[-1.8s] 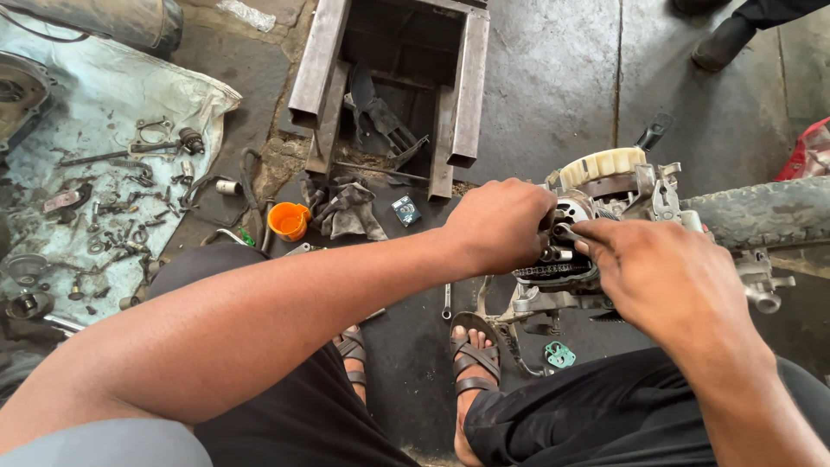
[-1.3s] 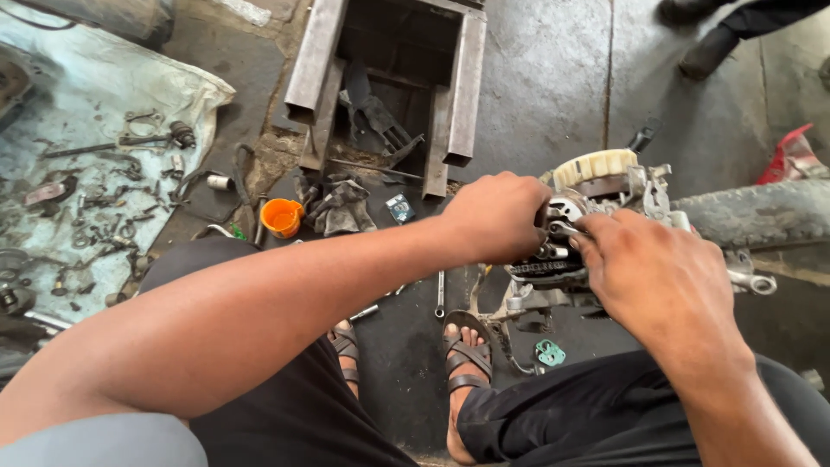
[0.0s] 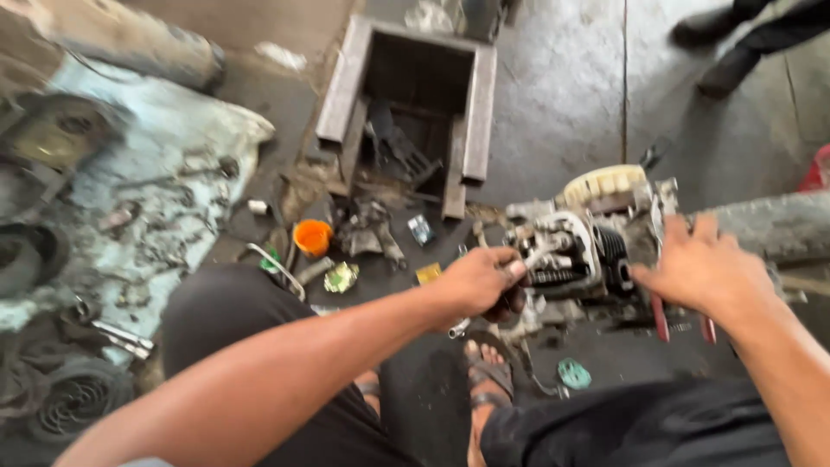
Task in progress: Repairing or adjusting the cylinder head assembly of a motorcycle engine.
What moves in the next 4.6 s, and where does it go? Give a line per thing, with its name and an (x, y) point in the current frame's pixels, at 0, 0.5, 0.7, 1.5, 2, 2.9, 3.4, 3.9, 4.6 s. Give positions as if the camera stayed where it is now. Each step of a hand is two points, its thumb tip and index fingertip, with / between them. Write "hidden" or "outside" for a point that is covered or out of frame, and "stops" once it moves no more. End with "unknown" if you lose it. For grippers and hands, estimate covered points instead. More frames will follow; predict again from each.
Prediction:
red-handled pliers: (677, 305) (667, 284) (694, 264) (569, 324) (567, 325) (722, 263) (673, 270) (665, 242) (677, 259)
silver ring spanner: (521, 265) (525, 256) (527, 254) (528, 249) (537, 255) (537, 251) (502, 258) (498, 263) (509, 230)
left hand: (522, 266)/(525, 288) (524, 258)/(523, 279) (525, 251)/(519, 275) (525, 255)/(515, 261) (516, 267)/(528, 263) (535, 246)/(534, 265) (523, 253)/(522, 272) (526, 252)/(530, 268) (530, 222)/(541, 235)
right hand: (632, 273)/(675, 226) (656, 267)/(674, 264) (687, 246)/(673, 254) (578, 352)/(550, 321) (577, 334)/(550, 316) (754, 320)/(752, 301) (734, 320)/(716, 287) (740, 280)/(704, 252) (730, 307)/(720, 285)

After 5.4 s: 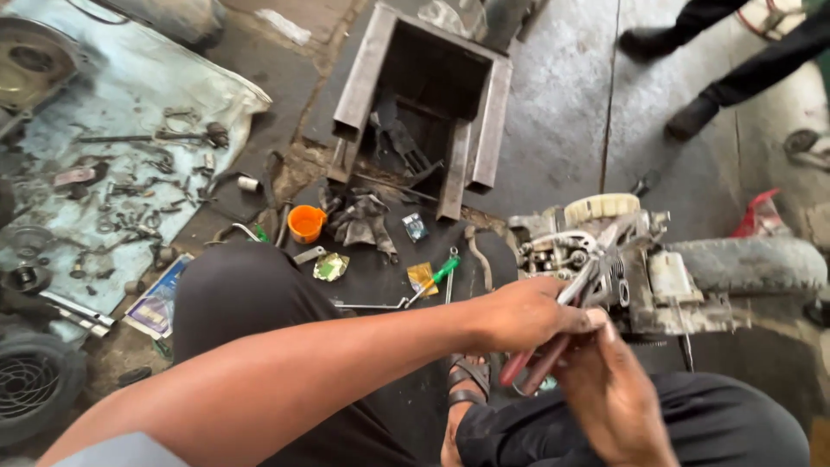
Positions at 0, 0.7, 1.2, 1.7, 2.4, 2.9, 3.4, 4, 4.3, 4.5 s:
red-handled pliers: (571, 298) (570, 231) (504, 198) (590, 192) (493, 216) (503, 217) (523, 236) (532, 244) (545, 248) (547, 256)
silver ring spanner: (545, 361) (409, 329) (388, 325) (427, 341) (629, 298) (621, 304) (628, 285) stops
left hand: (598, 313)/(582, 333) (524, 260)/(528, 244) (522, 235)/(499, 229) (528, 241)/(566, 190) (478, 252)/(494, 232) (472, 249)/(508, 224) (496, 277)/(516, 248) (506, 283)/(511, 260) (508, 290)/(512, 264) (505, 297)/(505, 273)
right hand: (608, 322)/(562, 309) (473, 349)/(461, 340) (402, 319)/(390, 304) (442, 356)/(439, 335) (647, 317)/(632, 321) (647, 320)/(635, 320) (658, 300)/(659, 298) (647, 298)/(653, 287) (636, 289)/(657, 282) (639, 290)/(654, 283)

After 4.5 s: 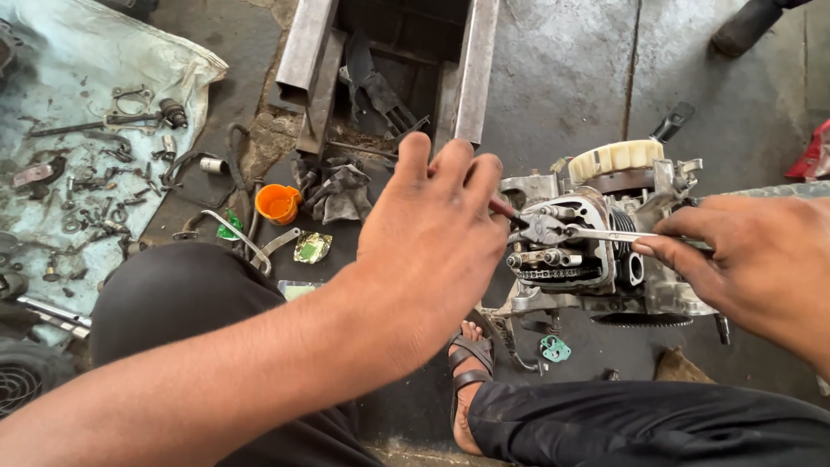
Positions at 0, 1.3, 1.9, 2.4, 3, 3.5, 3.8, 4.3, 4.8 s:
red-handled pliers: (507, 213) (541, 226) (551, 224) (562, 229) (567, 221) (573, 220) (576, 221) (565, 233) (556, 241)
silver ring spanner: (620, 236) (619, 235) (620, 235) (620, 234) (619, 231) (617, 227) (611, 214) (634, 249) (611, 281)
left hand: (452, 270)/(455, 238) (459, 303)/(465, 252) (466, 309)/(471, 244) (489, 280)/(490, 251) (494, 273)/(489, 236) (473, 260)/(476, 228) (463, 249)/(471, 223) (490, 221)/(481, 205) (494, 209)/(483, 196)
right hand: (639, 247)/(662, 236) (628, 243)/(661, 235) (627, 247)/(659, 236) (629, 245)/(659, 233) (637, 244)/(642, 221) (635, 240)/(643, 223) (628, 222)/(648, 204) (663, 267)/(647, 228) (636, 319)/(637, 276)

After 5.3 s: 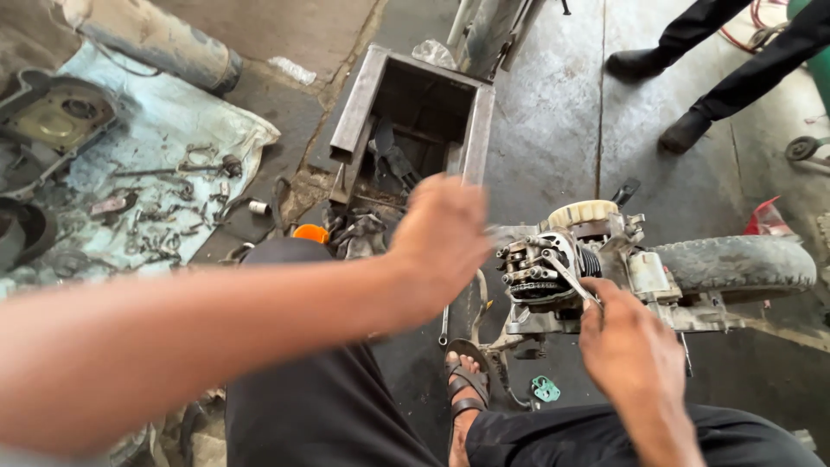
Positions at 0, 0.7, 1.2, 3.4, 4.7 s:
silver ring spanner: (573, 282) (574, 256) (574, 265) (686, 254) (666, 254)
left hand: (441, 259)/(451, 244) (438, 335)/(443, 315) (525, 279)/(513, 242) (551, 260)/(534, 258) (546, 259)/(536, 253)
right hand: (594, 303)/(595, 280) (609, 263)/(597, 249) (606, 281)/(594, 263) (714, 297)/(708, 286) (697, 284)/(691, 271)

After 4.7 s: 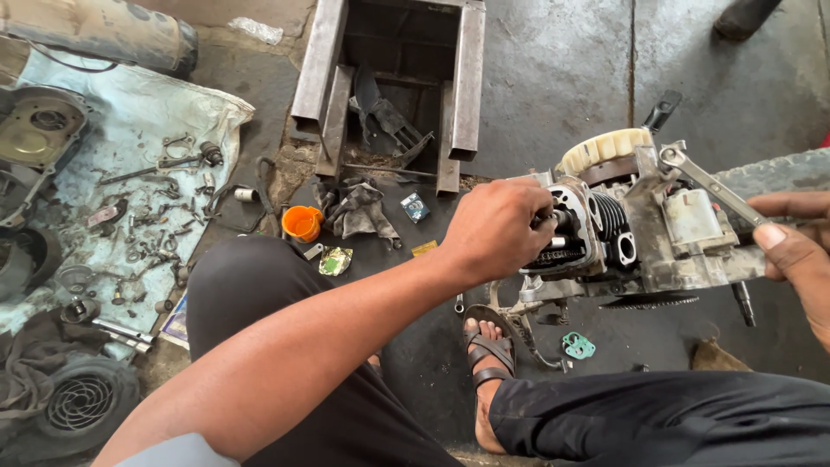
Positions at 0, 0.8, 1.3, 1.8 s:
right hand: (764, 229)/(756, 211) (775, 242)/(759, 227) unknown

